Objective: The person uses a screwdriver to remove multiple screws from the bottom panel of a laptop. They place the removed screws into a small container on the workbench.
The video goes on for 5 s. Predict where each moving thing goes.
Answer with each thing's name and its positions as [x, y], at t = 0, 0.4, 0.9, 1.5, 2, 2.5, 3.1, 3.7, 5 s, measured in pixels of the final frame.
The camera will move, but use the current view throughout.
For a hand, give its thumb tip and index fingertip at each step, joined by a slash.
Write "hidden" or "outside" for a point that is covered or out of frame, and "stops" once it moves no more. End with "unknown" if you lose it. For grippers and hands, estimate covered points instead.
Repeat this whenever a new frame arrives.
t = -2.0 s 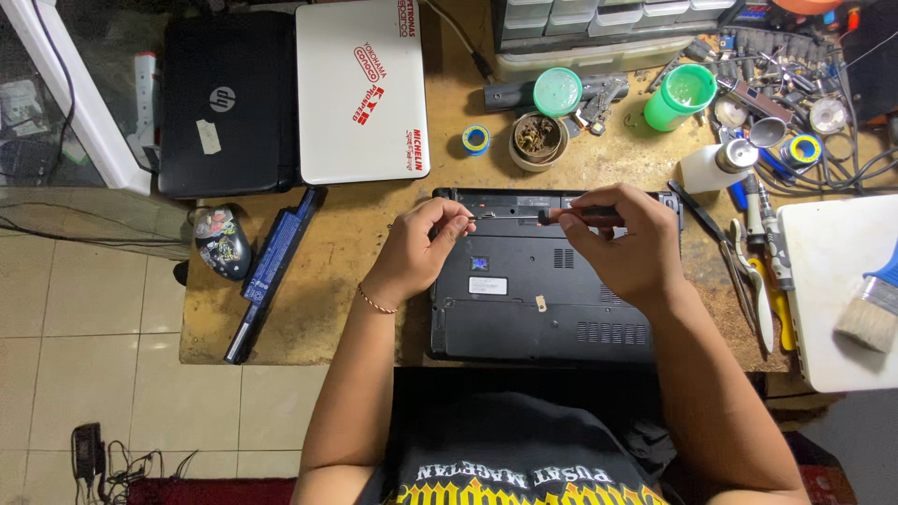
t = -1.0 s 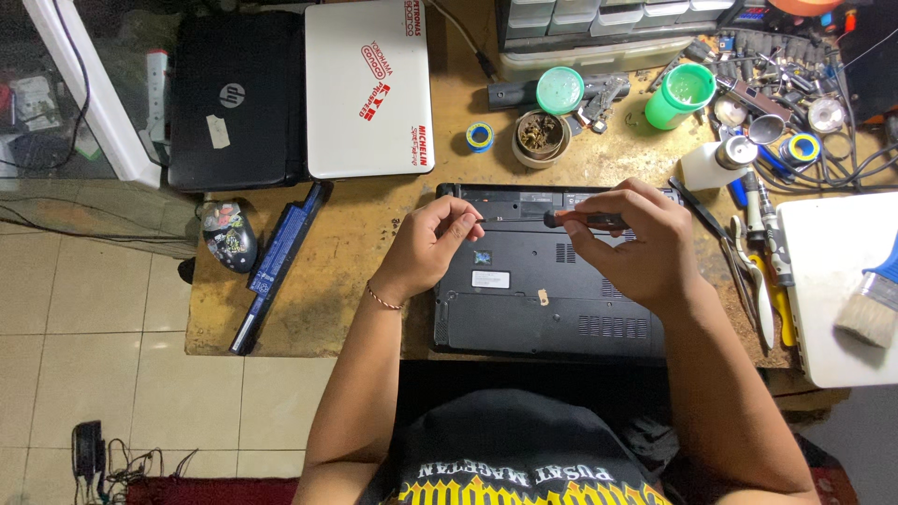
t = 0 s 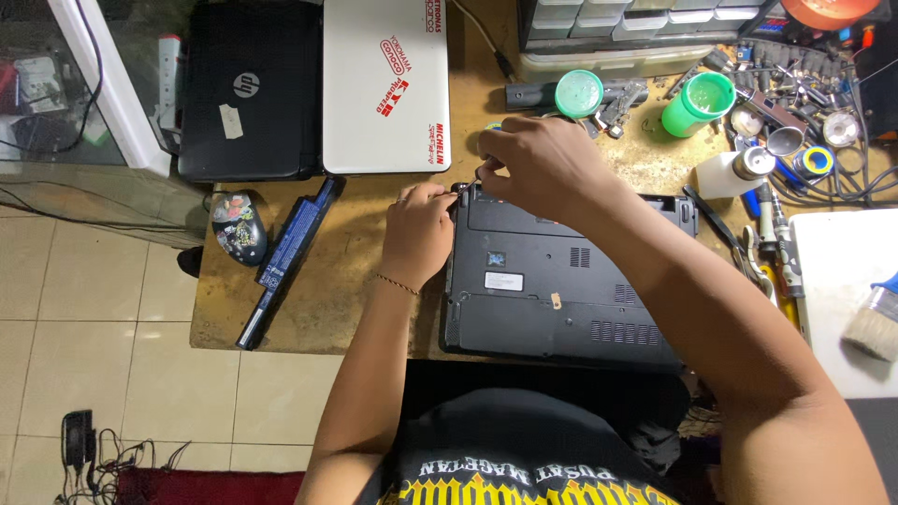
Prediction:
red and black screwdriver: [484, 174] [472, 177] hidden hidden hidden hidden hidden [538, 192] [617, 213]
left hand: [442, 214]/[452, 200] [441, 210]/[449, 185] [466, 175]/[440, 101] [488, 175]/[453, 95] [478, 164]/[427, 81] [477, 187]/[441, 98] [398, 228]/[402, 225] [403, 231]/[410, 228] [526, 217]/[529, 205]
right hand: [486, 166]/[506, 165] [483, 169]/[490, 166] [475, 159]/[477, 144] [442, 153]/[499, 151] [471, 156]/[479, 158] [456, 163]/[449, 161] [473, 183]/[481, 187] [540, 190]/[552, 176] [616, 214]/[636, 202]

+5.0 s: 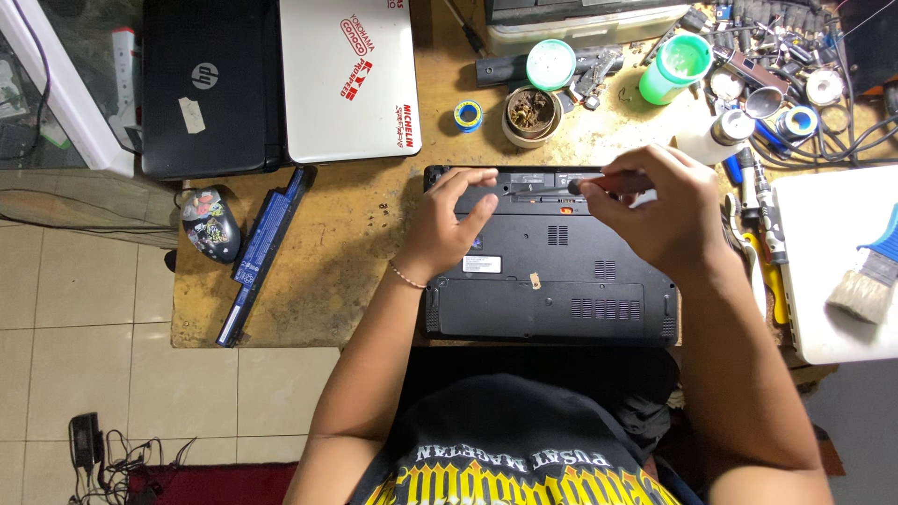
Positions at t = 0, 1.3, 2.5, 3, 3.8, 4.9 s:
red and black screwdriver: [584, 185] [512, 159] hidden hidden hidden hidden
left hand: [493, 195]/[497, 182] [521, 175]/[499, 100] [516, 176]/[509, 83] [531, 182]/[525, 90] [530, 176]/[525, 99] [529, 179]/[520, 91]
right hand: [583, 187]/[602, 172] [521, 171]/[523, 143] [548, 151]/[553, 167] [494, 161]/[541, 168] [494, 151]/[545, 152] [511, 151]/[543, 154]

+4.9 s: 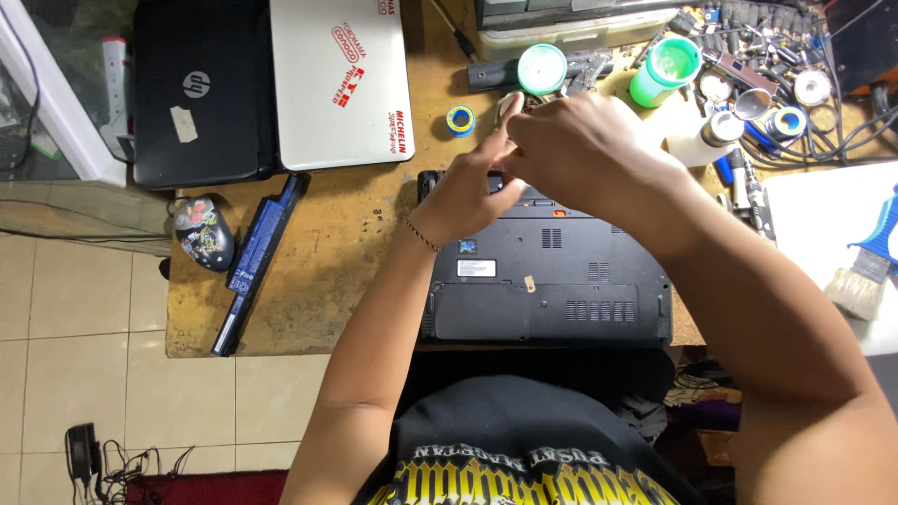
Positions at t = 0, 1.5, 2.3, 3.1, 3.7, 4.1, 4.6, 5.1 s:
red and black screwdriver: hidden hidden [538, 217] [555, 218] [558, 221] stops
left hand: [525, 184]/[515, 96] [507, 222]/[497, 186] [361, 229]/[363, 219] [474, 205]/[467, 197] [486, 224]/[477, 216] [486, 229]/[478, 219] stops
right hand: [506, 157]/[538, 159] [518, 168]/[521, 167] [534, 224]/[543, 210] [558, 221]/[569, 213] [561, 226]/[576, 217] [560, 227]/[574, 220] stops

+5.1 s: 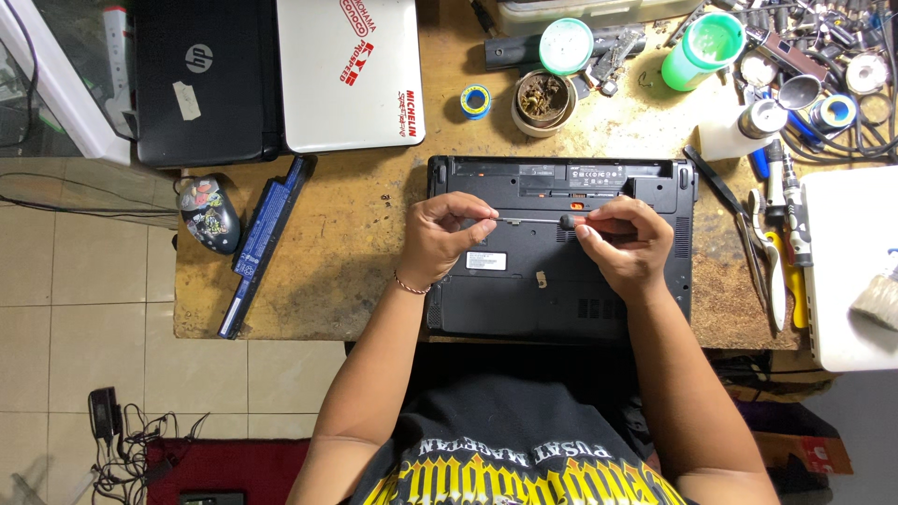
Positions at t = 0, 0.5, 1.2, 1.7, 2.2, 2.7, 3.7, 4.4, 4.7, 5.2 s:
red and black screwdriver: [571, 222] [576, 216] [578, 191] [503, 154] [493, 147] [476, 155] hidden hidden hidden [469, 153]
left hand: [498, 227]/[489, 215] [470, 194]/[474, 175] [466, 206]/[449, 160] [472, 207]/[455, 161] [470, 207]/[454, 159] [486, 196]/[451, 149] [483, 134]/[442, 45] [483, 145]/[464, 64] [468, 159]/[469, 118] [382, 164]/[391, 134]
right hand: [574, 224]/[589, 218] [576, 219]/[593, 213] [574, 198]/[594, 186] [510, 154]/[512, 142] [490, 148]/[498, 140] [476, 145]/[502, 131] [436, 119]/[498, 123] [453, 122]/[496, 118] [467, 144]/[460, 115] [472, 144]/[483, 122]

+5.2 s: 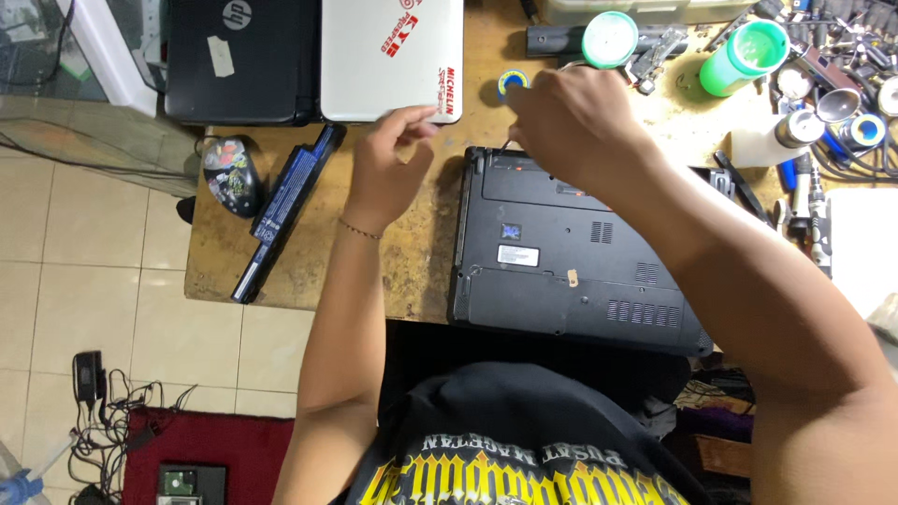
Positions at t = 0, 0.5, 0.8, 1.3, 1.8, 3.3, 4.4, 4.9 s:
red and black screwdriver: [514, 137] [594, 177] [617, 197] [625, 206] [623, 209] [674, 153] hidden hidden
left hand: [426, 139]/[436, 111] [400, 206]/[405, 197] [433, 191]/[434, 191] [551, 194]/[546, 185] [547, 203]/[543, 192] [605, 201]/[603, 155] [660, 157]/[687, 53] [660, 137]/[697, 57]
right hand: [518, 128]/[532, 107] [594, 175]/[608, 167] [626, 198]/[636, 195] [630, 207]/[645, 202] [624, 210]/[639, 205] [680, 150]/[693, 152] [662, 127]/[708, 136] [677, 115]/[713, 140]

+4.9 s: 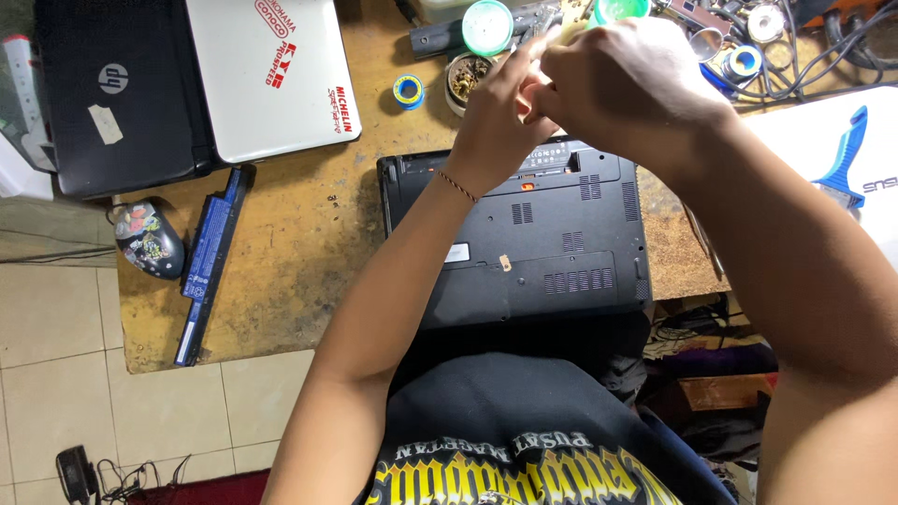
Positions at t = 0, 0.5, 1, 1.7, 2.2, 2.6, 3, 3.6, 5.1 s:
red and black screwdriver: hidden hidden hidden [529, 133] [536, 125] [537, 128] [560, 157] [552, 173] [556, 183]
left hand: [545, 111]/[551, 30] [563, 98]/[543, 23] [549, 104]/[516, 28] [491, 159]/[494, 155] [488, 153]/[493, 160] [496, 157]/[496, 155] [356, 178]/[360, 178] [324, 212]/[326, 207] [484, 180]/[476, 170]
right hand: [541, 89]/[583, 106] [524, 93]/[562, 67] [555, 82]/[576, 84] [541, 113]/[569, 115] [537, 113]/[559, 117] [545, 117]/[576, 123] [564, 164]/[572, 155] [553, 180]/[565, 169] [547, 192]/[560, 179]

